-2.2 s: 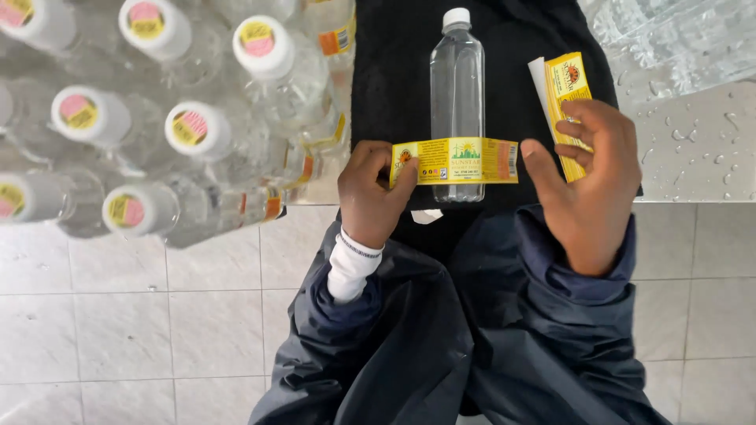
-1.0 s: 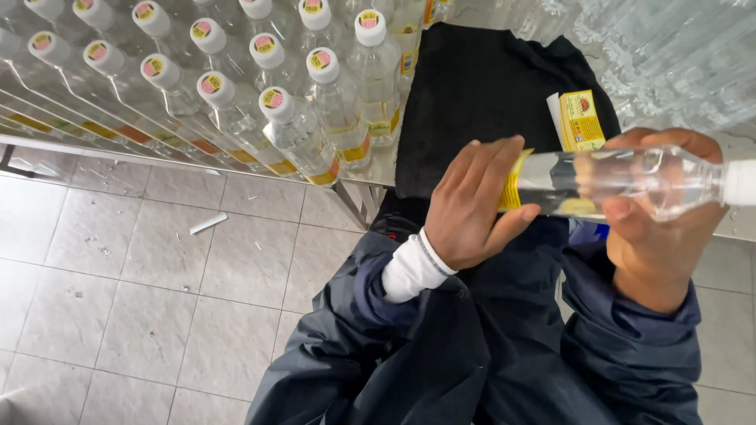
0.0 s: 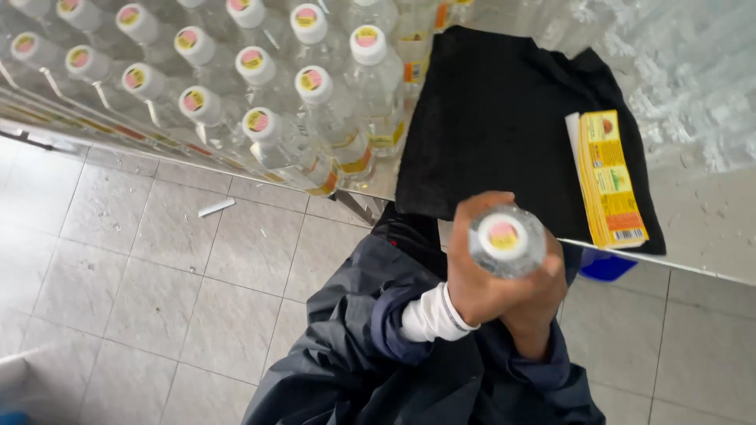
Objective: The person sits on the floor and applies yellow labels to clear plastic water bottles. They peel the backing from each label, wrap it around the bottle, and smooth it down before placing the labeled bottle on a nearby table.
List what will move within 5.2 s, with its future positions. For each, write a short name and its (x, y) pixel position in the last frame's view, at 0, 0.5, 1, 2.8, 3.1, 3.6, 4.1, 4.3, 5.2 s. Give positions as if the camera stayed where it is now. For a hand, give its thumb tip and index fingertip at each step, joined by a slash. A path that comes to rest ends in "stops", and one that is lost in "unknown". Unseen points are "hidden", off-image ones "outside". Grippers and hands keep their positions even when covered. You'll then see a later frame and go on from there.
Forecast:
clear water bottle with white cap: (507, 244) (537, 318) (565, 42) hidden hidden hidden hidden hidden hidden
clear water bottle with white cap: hidden hidden hidden (685, 72) (543, 154) (503, 128) (455, 108) (510, 117) (511, 133)
yellow bottle label: (479, 297) (463, 325) (512, 85) hidden hidden hidden hidden hidden hidden
left hand: (563, 274)/(511, 206) (537, 365)/(583, 297) (492, 165)/(487, 120) (462, 164)/(459, 119) (444, 164)/(450, 118) (433, 160)/(433, 113) (472, 178)/(439, 120) (551, 240)/(556, 171) (486, 180)/(472, 155)
right hand: (469, 222)/(514, 185) (454, 245)/(463, 200) (524, 79)/(567, 23) outside (570, 53)/(584, 76) (513, 139)/(547, 103) (504, 209)/(496, 185) (578, 250)/(569, 234) (611, 255)/(631, 227)

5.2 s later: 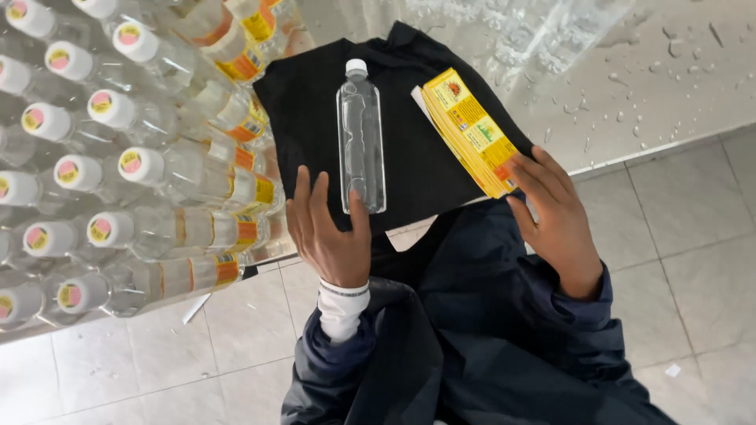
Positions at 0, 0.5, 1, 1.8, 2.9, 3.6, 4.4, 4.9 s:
yellow bottle label: (472, 130) (525, 131) (361, 174) (409, 185) (403, 228) (447, 262) (432, 275) (468, 251)
white label backing paper: hidden (525, 131) (362, 174) (425, 225) (442, 259) (552, 217) hidden hidden
left hand: (361, 192)/(335, 177) (420, 196)/(365, 177) (403, 238)/(399, 238) (376, 239)/(385, 239) (436, 264)/(441, 262) (389, 291)/(392, 281) (411, 322)/(422, 291) (409, 365)/(403, 293)
right hand: (509, 198)/(509, 167) (567, 177)/(584, 169) (413, 244)/(436, 214) (460, 228)/(450, 219) (445, 282)/(429, 248) (594, 193)/(583, 215) (516, 230)/(477, 240) (469, 267)/(467, 255)

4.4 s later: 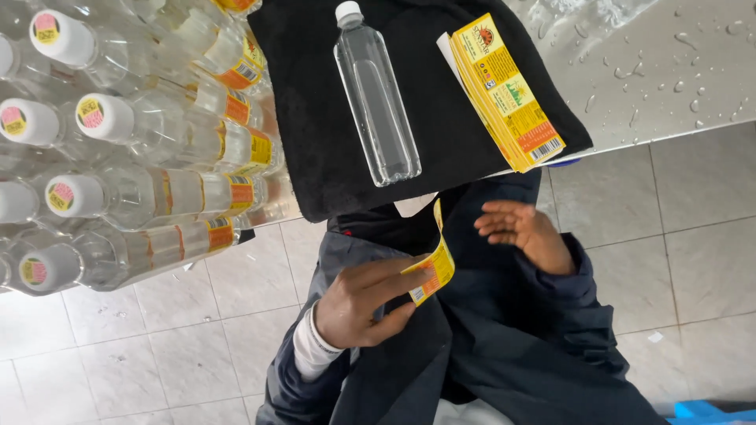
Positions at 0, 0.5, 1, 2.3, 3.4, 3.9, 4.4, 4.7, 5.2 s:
clear water bottle with white cap: (376, 98) (376, 98) (376, 98) (376, 98) (379, 112) (434, 206) (386, 257) (338, 232) (424, 319)
yellow bottle label: (439, 257) (477, 234) (440, 216) (398, 157) (397, 150) (335, 212) (380, 207) (402, 204) (365, 69)
left hand: (413, 304)/(427, 273) (410, 351)/(407, 276) (370, 250)/(361, 247) (351, 179)/(352, 167) (366, 169)/(352, 179) (445, 270)/(378, 222) (398, 257)/(369, 164) (368, 196)/(305, 167) (421, 358)/(469, 273)
right hand: (530, 204)/(486, 210) (479, 247)/(478, 233) (512, 194)/(526, 165) (457, 126)/(468, 131) (347, 93)/(393, 23) (441, 173)/(516, 94) (392, 268)/(403, 174) (382, 268)/(399, 231) (412, 317)/(402, 273)

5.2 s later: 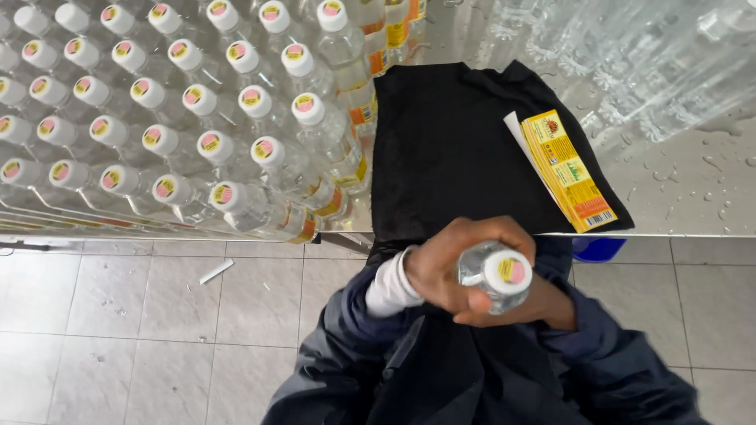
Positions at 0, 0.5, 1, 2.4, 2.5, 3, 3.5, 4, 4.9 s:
clear water bottle with white cap: (493, 277) outside outside hidden hidden hidden hidden hidden hidden
clear water bottle with white cap: hidden hidden hidden (425, 148) (404, 146) (499, 138) (485, 151) (489, 160) (489, 160)
yellow bottle label: (461, 114) (450, 43) (424, 29) hidden hidden hidden hidden hidden hidden
yellow bottle label: (569, 170) (569, 170) (569, 170) (569, 170) (569, 170) (569, 170) (567, 171) (596, 163) (428, 191)
white label backing paper: hidden hidden hidden hidden hidden hidden hidden (597, 163) (462, 230)
left hand: (487, 306)/(531, 253) (475, 207)/(447, 156) (476, 231)/(449, 171) (376, 211)/(367, 174) (367, 216)/(361, 175) (519, 223)/(523, 175) (499, 209)/(506, 192) (536, 258)/(532, 236) (461, 242)/(463, 232)
right hand: (457, 312)/(456, 271) (446, 45)/(466, 8) (434, 70)/(454, 16) (392, 213)/(408, 167) (375, 224)/(373, 185) (569, 213)/(582, 181) (600, 226)/(601, 207) (605, 220)/(609, 217) (483, 248)/(480, 236)

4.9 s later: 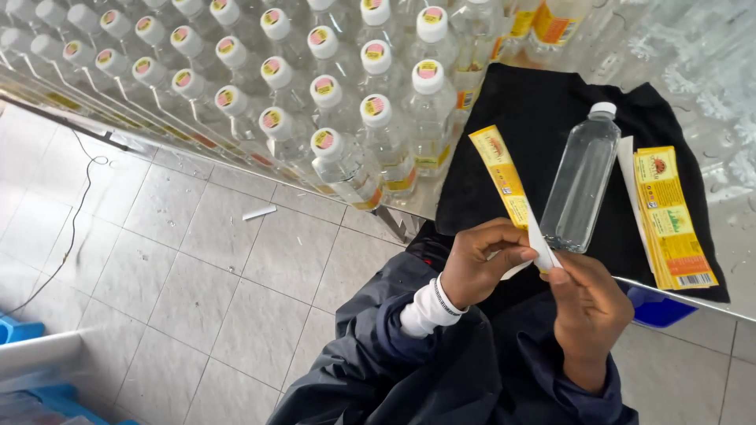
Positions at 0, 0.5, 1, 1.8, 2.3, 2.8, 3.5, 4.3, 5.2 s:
yellow bottle label: (510, 192) (666, 256) (524, 213) (508, 204) (508, 200) (505, 203) (552, 179) (517, 194) (504, 200)
white label backing paper: (537, 242) (546, 252) (555, 262) (535, 251) (547, 254) (546, 256) (540, 242) (531, 243) (517, 242)
left hand: (534, 254)/(537, 244) (566, 324)/(585, 260) (559, 281)/(553, 269) (547, 269)/(532, 247) (550, 267)/(538, 251) (545, 263)/(539, 253) (540, 261)/(537, 244) (534, 265)/(530, 247) (537, 265)/(527, 259)
right hand: (555, 267)/(553, 253) (562, 285)/(573, 282) (549, 285)/(565, 260) (553, 275)/(546, 248) (547, 280)/(540, 252) (550, 267)/(535, 257) (532, 269)/(540, 260) (541, 270)/(542, 254) (553, 272)/(533, 253)

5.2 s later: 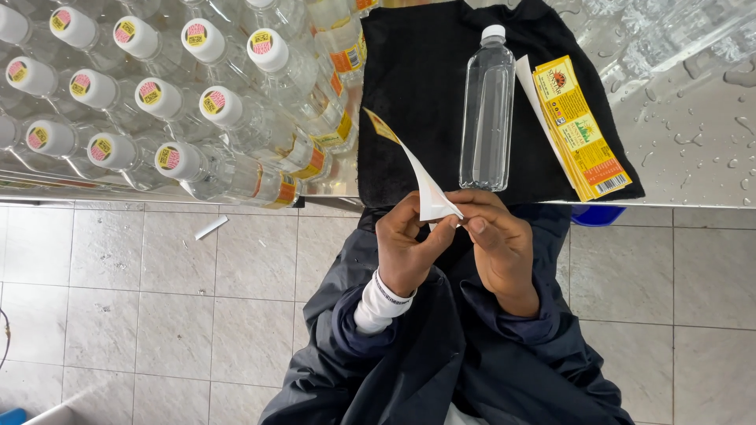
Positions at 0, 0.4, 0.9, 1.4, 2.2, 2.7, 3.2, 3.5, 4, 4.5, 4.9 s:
yellow bottle label: (410, 159) (400, 161) (414, 155) (415, 150) (470, 183) (472, 198) (464, 210) (480, 216) (490, 219) (529, 233) (505, 245)
white label backing paper: (433, 199) (433, 203) (447, 211) (439, 208) (515, 196) (499, 246) (507, 255) (513, 269) (526, 267) (587, 246) (634, 244)
left hand: (457, 217)/(448, 214) (456, 214)/(443, 214) (461, 219)/(452, 219) (454, 219)/(446, 215) (421, 221)/(420, 222) (465, 246)/(461, 249) (494, 252)/(483, 244) (504, 257)/(495, 248) (517, 259)/(510, 249) (479, 250)/(463, 247) (426, 242)/(405, 238)
right hand: (474, 220)/(453, 205) (462, 226)/(450, 210) (473, 217)/(464, 227) (461, 228)/(453, 209) (561, 200)/(552, 201) (484, 246)/(496, 227) (502, 258)/(508, 240) (526, 262)/(523, 247) (541, 258)/(530, 245) (648, 234)/(626, 236) (671, 251)/(660, 248)

